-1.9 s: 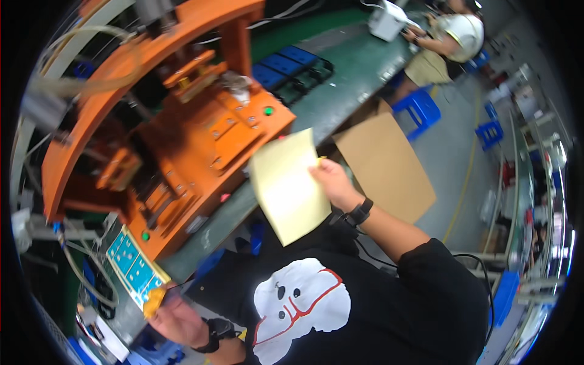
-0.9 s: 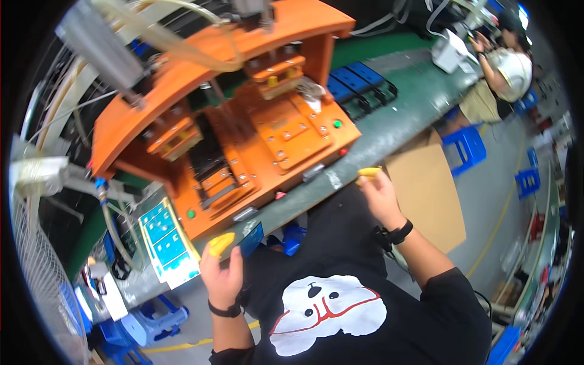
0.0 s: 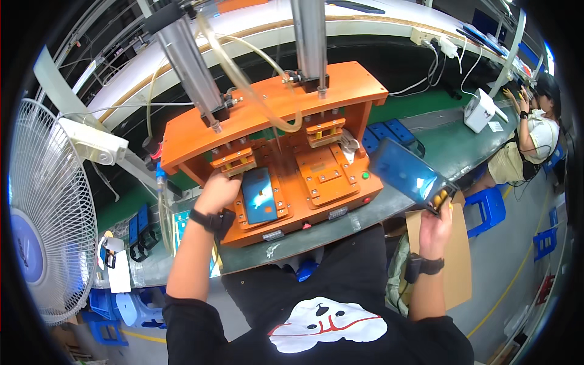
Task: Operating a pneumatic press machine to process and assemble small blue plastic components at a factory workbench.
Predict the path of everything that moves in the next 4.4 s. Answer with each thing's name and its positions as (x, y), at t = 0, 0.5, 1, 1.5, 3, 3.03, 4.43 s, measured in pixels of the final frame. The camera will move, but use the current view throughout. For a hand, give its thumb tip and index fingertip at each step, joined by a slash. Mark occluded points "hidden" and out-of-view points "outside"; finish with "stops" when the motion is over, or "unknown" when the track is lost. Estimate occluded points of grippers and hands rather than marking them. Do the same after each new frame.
black plastic frame with handle: (415, 178) (449, 195) (438, 147) (418, 135) stops
blue adhesive film: (259, 194) (250, 173) (241, 177) (258, 175) stops
left hand: (241, 173)/(241, 166) (229, 169)/(226, 159) (218, 164)/(215, 155) (228, 211)/(220, 192) (262, 227)/(234, 200) stops
right hand: (452, 199)/(444, 192) (460, 225)/(455, 221) (450, 169)/(445, 168) (430, 152)/(430, 155) (396, 184)/(411, 180) stops

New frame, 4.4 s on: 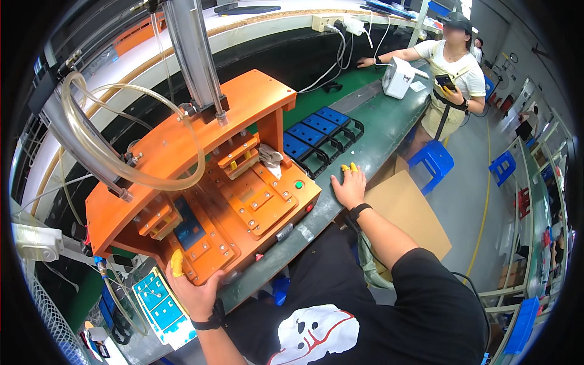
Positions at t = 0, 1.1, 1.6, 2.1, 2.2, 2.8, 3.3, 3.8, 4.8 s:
black plastic frame with handle: (330, 87) (330, 87) (330, 87) (330, 87) (330, 87) (330, 87) (308, 103) (292, 116) (170, 263)
left hand: (218, 273)/(179, 256) (218, 273)/(179, 254) (218, 273)/(179, 255) (217, 273)/(180, 255) (217, 274)/(180, 255) (217, 278)/(178, 257) (225, 282)/(176, 264) (221, 277)/(178, 256) (206, 325)/(188, 321)

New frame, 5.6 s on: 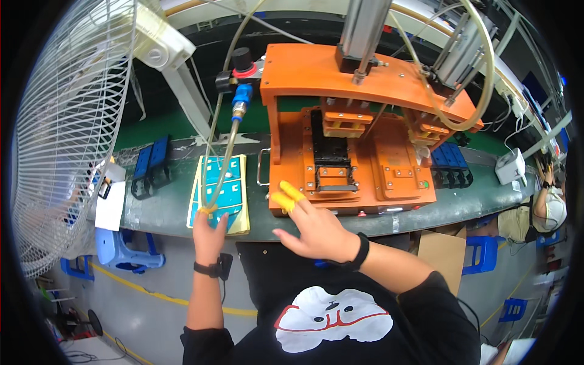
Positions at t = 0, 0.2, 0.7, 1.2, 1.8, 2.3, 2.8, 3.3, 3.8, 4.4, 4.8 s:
blue adhesive film: hidden hidden hidden hidden (411, 195) (470, 206) (473, 174) (462, 157) stops
black plastic frame with handle: (332, 155) (332, 155) (332, 155) (332, 155) (433, 201) (474, 214) (476, 182) (465, 163) stops
blue adhesive film: (223, 217) (224, 218) (163, 195) (310, 261) (327, 182) (317, 144) (315, 140) (329, 149) stops
black plastic frame with handle: (495, 140) (495, 140) (495, 140) (495, 140) (495, 140) (495, 140) (495, 140) (495, 140) (485, 158) (469, 181) (399, 211)
left hand: (225, 216)/(214, 209) (221, 210)/(211, 204) (156, 199)/(154, 195) (289, 257)/(290, 240) (304, 150)/(301, 139) (294, 125)/(293, 119) (283, 137)/(284, 123) (275, 181)/(257, 158) (290, 190)/(271, 163) (298, 181)/(290, 161) (240, 184)/(242, 176)
right hand: (282, 233)/(282, 203) (260, 247)/(257, 224) (265, 255)/(258, 234) (344, 203)/(351, 185) (463, 209)/(458, 203) (475, 245)/(472, 240) (479, 205)/(477, 203) (470, 181)/(469, 185) (419, 132)/(420, 127) (486, 195)/(483, 188) (432, 260)/(433, 250)

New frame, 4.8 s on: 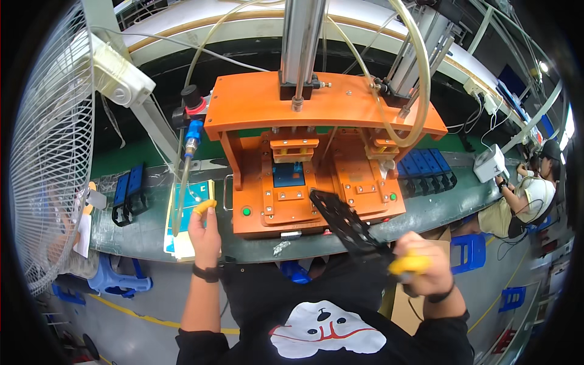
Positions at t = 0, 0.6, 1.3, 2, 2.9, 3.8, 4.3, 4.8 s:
blue adhesive film: (288, 173) hidden hidden hidden hidden (459, 206) (461, 173) (451, 161)
black plastic frame with handle: (354, 230) (280, 179) (284, 185) (284, 185) (341, 195) (462, 216) (464, 180) (455, 167)
blue adhesive film: (187, 220) (187, 220) (190, 213) (146, 244) (283, 224) (275, 165) (291, 172) (291, 172)
left hand: (208, 211)/(210, 202) (215, 226)/(204, 220) (183, 213)/(181, 212) (140, 246)/(140, 239) (258, 203)/(258, 189) (259, 146)/(257, 132) (239, 198)/(235, 178) (243, 215)/(228, 186)
right hand: (395, 275)/(394, 266) (287, 219)/(286, 189) (242, 246)/(243, 218) (240, 277)/(232, 260) (358, 208)/(357, 196) (457, 245)/(456, 241) (465, 203)/(462, 201) (455, 189)/(452, 193)

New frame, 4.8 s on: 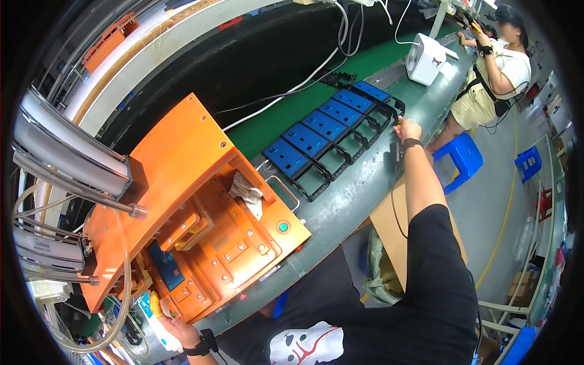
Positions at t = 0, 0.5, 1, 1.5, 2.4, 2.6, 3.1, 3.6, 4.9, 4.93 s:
black plastic frame with handle: (338, 79) (338, 79) (338, 79) (335, 127) (314, 283) (236, 340) (156, 305) (158, 286) (174, 285) (174, 285)
blue adhesive film: (146, 309) (146, 309) (146, 309) (146, 309) (146, 309) (146, 309) (150, 306) (168, 330) (194, 364) (192, 363)
yellow backing sheet: (155, 332) (155, 332) (155, 332) (155, 332) (155, 332) (155, 332) (159, 330) (169, 350) outside outside
left hand: (172, 319)/(154, 297) (176, 323)/(157, 298) (182, 329)/(161, 302) (184, 329)/(157, 302) (168, 326)/(158, 315) (182, 327)/(171, 323) (183, 334)/(181, 332) (190, 354)/(186, 354) outside/(233, 360) outside/(229, 360)
right hand: (398, 115)/(399, 121) (402, 105)/(402, 107) (328, 88)/(338, 80) (292, 95)/(291, 94) (393, 289)/(419, 240) (305, 359)/(282, 362) (196, 317)/(175, 315) (196, 311)/(177, 289) (216, 346)/(213, 345) (216, 345)/(213, 344)

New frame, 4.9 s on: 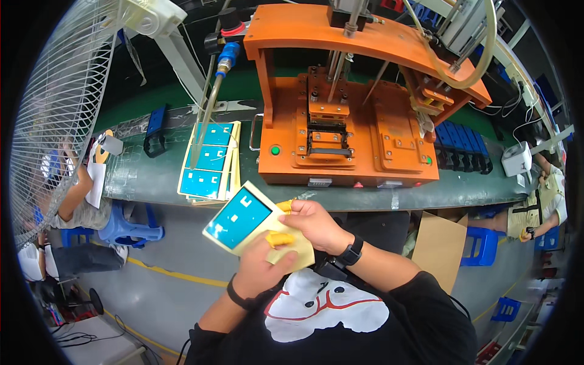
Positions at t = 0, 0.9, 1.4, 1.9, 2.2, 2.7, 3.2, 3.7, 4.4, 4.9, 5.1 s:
blue adhesive film: hidden hidden hidden hidden hidden hidden hidden (398, 155) (459, 160) hidden hidden
black plastic frame with handle: (328, 133) (328, 133) (328, 133) (328, 133) (328, 133) (328, 133) (328, 121) (414, 164) (462, 170) hidden hidden
blue adhesive film: (237, 218) (279, 219) (335, 223) (327, 215) (321, 217) (323, 212) (344, 227) (313, 144) (311, 113) (329, 112) (329, 112)
yellow backing sheet: (262, 230) (390, 220) (393, 273) (386, 278) (390, 278) hidden hidden hidden hidden hidden hidden
left hand: (294, 252)/(289, 241) (214, 225)/(214, 205) (292, 212)/(294, 201) (287, 205)/(289, 195) (282, 207)/(285, 198) (290, 208)/(293, 197) (311, 224)/(314, 214) (294, 110)/(298, 96) (294, 97)/(296, 87) (300, 116)/(302, 103) (288, 136)/(287, 118)
right hand: (278, 217)/(270, 215) (405, 213)/(401, 209) (376, 284)/(373, 286) (379, 286)/(379, 284) (385, 290)/(384, 289) (410, 261)/(405, 262) (333, 170)/(339, 152) (470, 174)/(466, 166) (470, 204)/(466, 199) (436, 119)/(432, 119) (421, 109)/(420, 111)

